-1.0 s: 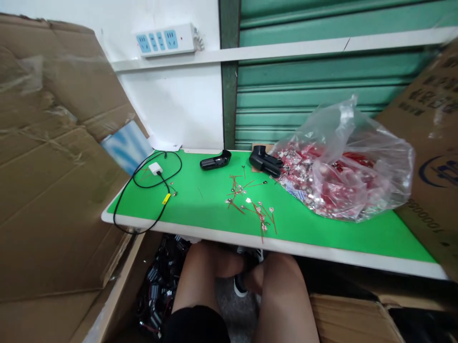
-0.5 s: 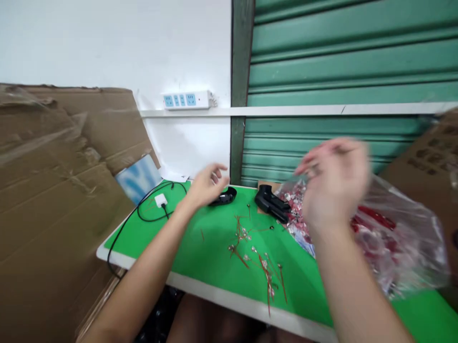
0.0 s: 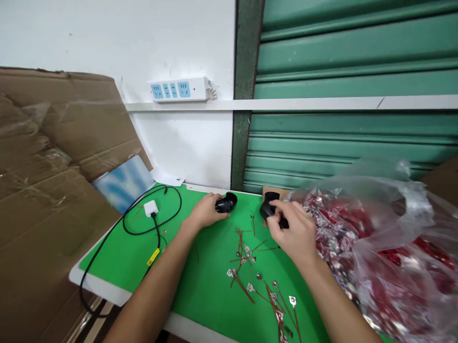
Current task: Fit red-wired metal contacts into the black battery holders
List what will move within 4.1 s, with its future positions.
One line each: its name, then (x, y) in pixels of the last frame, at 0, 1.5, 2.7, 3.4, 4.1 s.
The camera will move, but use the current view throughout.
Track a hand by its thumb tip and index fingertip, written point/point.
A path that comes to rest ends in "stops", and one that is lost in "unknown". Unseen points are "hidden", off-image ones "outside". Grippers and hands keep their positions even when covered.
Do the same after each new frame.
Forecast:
black battery holder: (272, 212) (272, 214) (239, 212) (258, 204) (246, 209)
left hand: (227, 214)/(223, 198) (227, 196)/(218, 183) (233, 197)/(245, 207) (242, 216)/(249, 201) (249, 207)/(245, 196)
right hand: (278, 212)/(268, 206) (271, 220)/(273, 219) (256, 223)/(247, 213) (276, 202)/(277, 203) (279, 200)/(275, 198)

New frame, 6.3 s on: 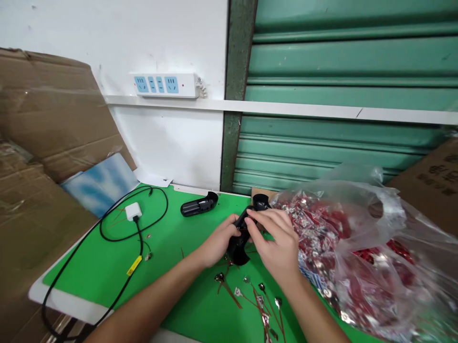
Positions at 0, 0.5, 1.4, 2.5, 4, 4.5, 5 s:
black battery holder: (240, 236) (237, 220) (236, 219) (239, 224) (228, 209) (229, 212) (236, 223)
left hand: (239, 233)/(241, 227) (236, 219)/(237, 217) (235, 216)/(242, 204) (237, 223)/(250, 206) (231, 205)/(230, 197) (235, 210)/(233, 200) (236, 222)/(244, 210)
right hand: (250, 218)/(242, 212) (246, 222)/(237, 219) (241, 227)/(235, 221) (241, 228)/(236, 230) (238, 221)/(237, 219) (238, 222)/(238, 219) (244, 223)/(235, 221)

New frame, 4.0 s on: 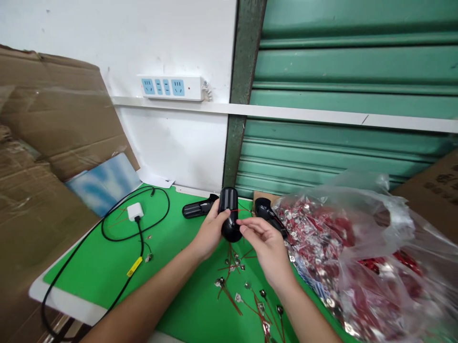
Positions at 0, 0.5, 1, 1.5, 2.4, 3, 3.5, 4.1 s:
black battery holder: (230, 212) (231, 216) (237, 227) (237, 228) (240, 229) (241, 226) (243, 226) (243, 235)
left hand: (233, 208)/(232, 200) (238, 213)/(236, 203) (238, 225)/(246, 214) (238, 227)/(247, 214) (241, 228)/(251, 216) (241, 234)/(252, 213) stops
right hand: (240, 225)/(239, 223) (241, 226)/(240, 223) (246, 227)/(238, 224) (245, 230)/(245, 211) (248, 228)/(247, 211) (248, 229)/(244, 215) (250, 226)/(256, 199) (247, 234)/(247, 203)

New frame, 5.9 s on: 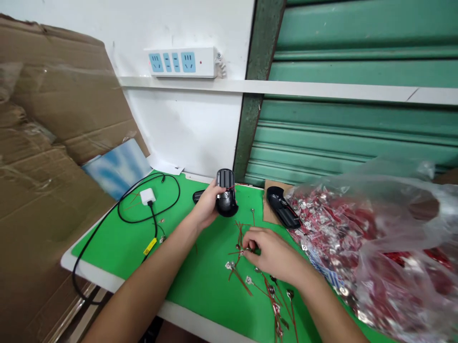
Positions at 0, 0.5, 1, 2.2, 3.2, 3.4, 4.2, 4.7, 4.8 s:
black battery holder: (226, 192) (232, 196) (235, 202) (234, 200) (250, 221) (250, 221) (249, 220) (250, 215) (251, 214)
red-wired metal contact: (242, 251) (251, 235) (258, 213) (255, 207) (258, 216) stops
left hand: (228, 190)/(229, 179) (235, 193)/(232, 180) (240, 192)/(241, 189) (237, 192)/(237, 188) (249, 217)/(254, 209) (249, 216)/(253, 211) (247, 214)/(249, 210) (251, 214)/(250, 202) (253, 213)/(250, 202)
right hand: (248, 252)/(246, 254) (253, 237)/(256, 244) (261, 219)/(258, 217) (262, 217)/(254, 209) (262, 214)/(257, 212) (261, 215)/(255, 215) (260, 214)/(254, 214) (267, 211)/(261, 201) (263, 210)/(265, 191)

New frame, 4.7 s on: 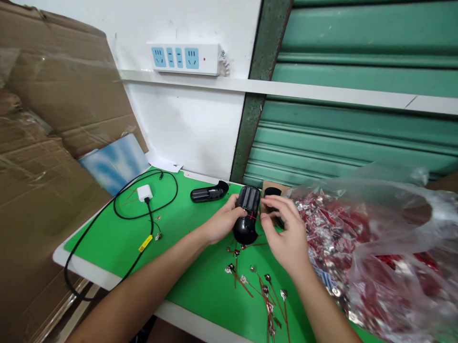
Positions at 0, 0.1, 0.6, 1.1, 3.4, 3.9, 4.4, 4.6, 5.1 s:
black battery holder: (273, 197) (273, 197) (273, 197) (273, 197) (279, 207) (273, 206) (241, 227) (250, 218) (254, 224)
left hand: (248, 214)/(248, 202) (250, 213)/(248, 202) (254, 210)/(251, 201) (257, 213)/(251, 202) outside/(233, 328) (252, 206)/(251, 206) (245, 194)/(248, 230) (248, 196)/(259, 217) (261, 224)/(268, 211)
right hand: (264, 211)/(259, 201) (261, 210)/(263, 192) (256, 213)/(260, 189) (257, 214)/(261, 190) (281, 206)/(286, 197) (270, 215)/(275, 198) (249, 237)/(241, 205) (261, 225)/(264, 193) (266, 205)/(270, 207)

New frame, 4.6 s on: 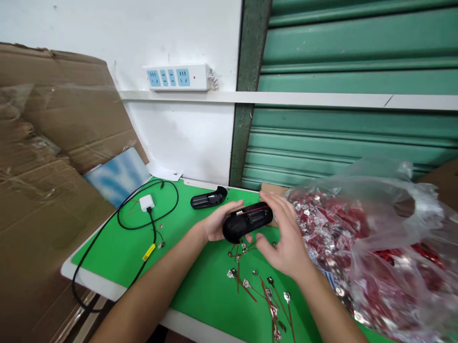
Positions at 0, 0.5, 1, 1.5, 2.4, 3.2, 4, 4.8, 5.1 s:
black battery holder: (247, 221) (252, 226) (249, 239) (251, 224) (252, 232) (248, 223) (249, 222) (250, 215) (252, 214)
left hand: (245, 200)/(257, 219) (258, 226)/(266, 213) (266, 229)/(269, 225) (258, 223)/(263, 215) (254, 212)/(260, 222) (244, 205)/(248, 217) (244, 206)/(251, 219) (245, 208)/(252, 219) (249, 210)/(253, 223)
right hand: (257, 227)/(258, 196) (262, 207)/(266, 209) (257, 216)/(252, 216) (259, 211)/(259, 210) (258, 212)/(258, 212) (254, 219)/(251, 203) (254, 219)/(251, 203) (253, 222)/(246, 211) (253, 222)/(246, 212)

